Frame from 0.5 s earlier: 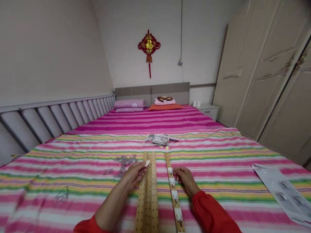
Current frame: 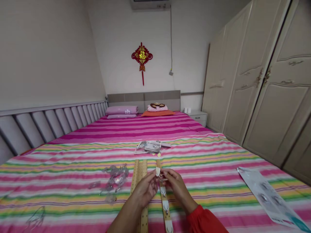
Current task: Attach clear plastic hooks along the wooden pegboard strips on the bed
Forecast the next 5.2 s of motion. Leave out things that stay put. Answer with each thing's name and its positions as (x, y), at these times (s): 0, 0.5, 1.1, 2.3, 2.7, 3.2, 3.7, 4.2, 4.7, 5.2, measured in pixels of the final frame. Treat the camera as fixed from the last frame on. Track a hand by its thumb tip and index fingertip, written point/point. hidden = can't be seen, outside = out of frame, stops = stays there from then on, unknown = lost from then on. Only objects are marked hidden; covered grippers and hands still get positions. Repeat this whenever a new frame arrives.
left hand: (157, 171)/(156, 171) (163, 171)/(163, 175) (165, 169)/(162, 171) (158, 169)/(159, 169) (159, 170)/(159, 170) (158, 171)/(158, 170) (158, 173)/(159, 173) (103, 194)/(105, 193) (107, 200)/(109, 195) (106, 199)/(107, 198)
right hand: (163, 171)/(160, 171) (165, 173)/(163, 172) (164, 169)/(165, 171) (161, 167)/(163, 170) (162, 167)/(164, 170) (162, 169)/(164, 172) (162, 168)/(164, 173) (164, 177)/(165, 177) stops

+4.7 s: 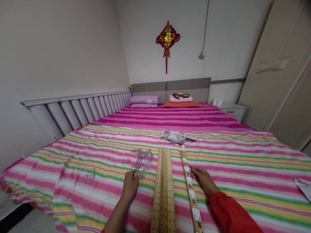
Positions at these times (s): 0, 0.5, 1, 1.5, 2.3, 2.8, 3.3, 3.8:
clear plastic hook: (140, 175) (139, 175) (171, 180) (186, 183) (186, 156) (184, 153) stops
left hand: (136, 174)/(137, 171) (138, 174)/(138, 173) (165, 182)/(164, 185) (182, 182)/(180, 183) (187, 154)/(184, 154) (183, 152)/(182, 152) (180, 153)/(181, 153) (180, 154)/(180, 152)
right hand: (190, 169)/(191, 167) (190, 168)/(192, 167) (189, 165)/(189, 170) (188, 181)/(188, 183) (189, 157)/(192, 161) (187, 155)/(190, 157) (185, 155)/(189, 158) (183, 154)/(185, 156)

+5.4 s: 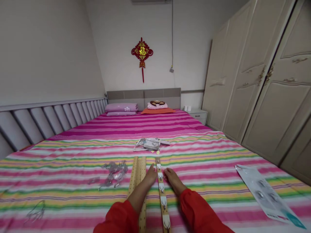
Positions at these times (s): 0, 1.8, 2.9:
wooden pegboard strip with white hooks: (162, 190) (165, 188) (208, 185)
white adhesive hook: (159, 166) (159, 166) (195, 160)
clear plastic hook: (158, 161) (158, 161) (192, 156)
left hand: (160, 171)/(159, 163) (109, 206)/(112, 203) (110, 205)/(112, 203)
right hand: (163, 167)/(164, 170) outside/(178, 226) outside/(233, 225)

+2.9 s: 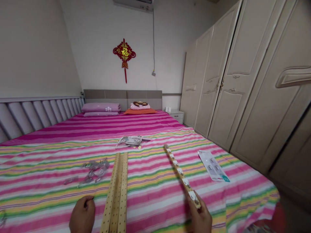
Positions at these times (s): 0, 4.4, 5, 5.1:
wooden pegboard strip with white hooks: (178, 168) (191, 168) stops
white adhesive hook: (169, 151) (182, 151) stops
clear plastic hook: (166, 147) (179, 147) stops
left hand: (91, 200)/(93, 198) (93, 192)/(93, 198) stops

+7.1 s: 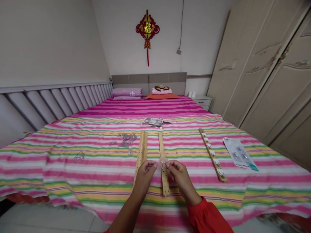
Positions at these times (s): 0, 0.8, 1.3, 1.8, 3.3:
clear plastic hook: (163, 164) (162, 179) (165, 181) (163, 171) (167, 184)
left hand: (158, 164)/(156, 164) (162, 172)/(163, 169) (164, 181)/(165, 173) (162, 172)/(157, 169) (168, 177)/(166, 185)
right hand: (166, 162)/(167, 166) (167, 176)/(168, 180) (167, 177)/(170, 180) (168, 177)/(166, 180) (168, 179)/(172, 183)

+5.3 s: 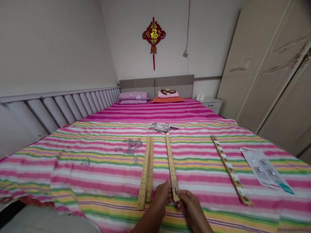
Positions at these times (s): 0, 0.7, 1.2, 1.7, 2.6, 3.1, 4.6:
clear plastic hook: (135, 160) (135, 160) (134, 160) (136, 160) (173, 173) (176, 169) (173, 170)
right hand: (176, 190)/(177, 194) (181, 183)/(180, 184) (175, 178)/(175, 179) (171, 178)/(171, 180) (177, 169)/(173, 169) (180, 167)/(180, 172) (174, 167)/(177, 170)

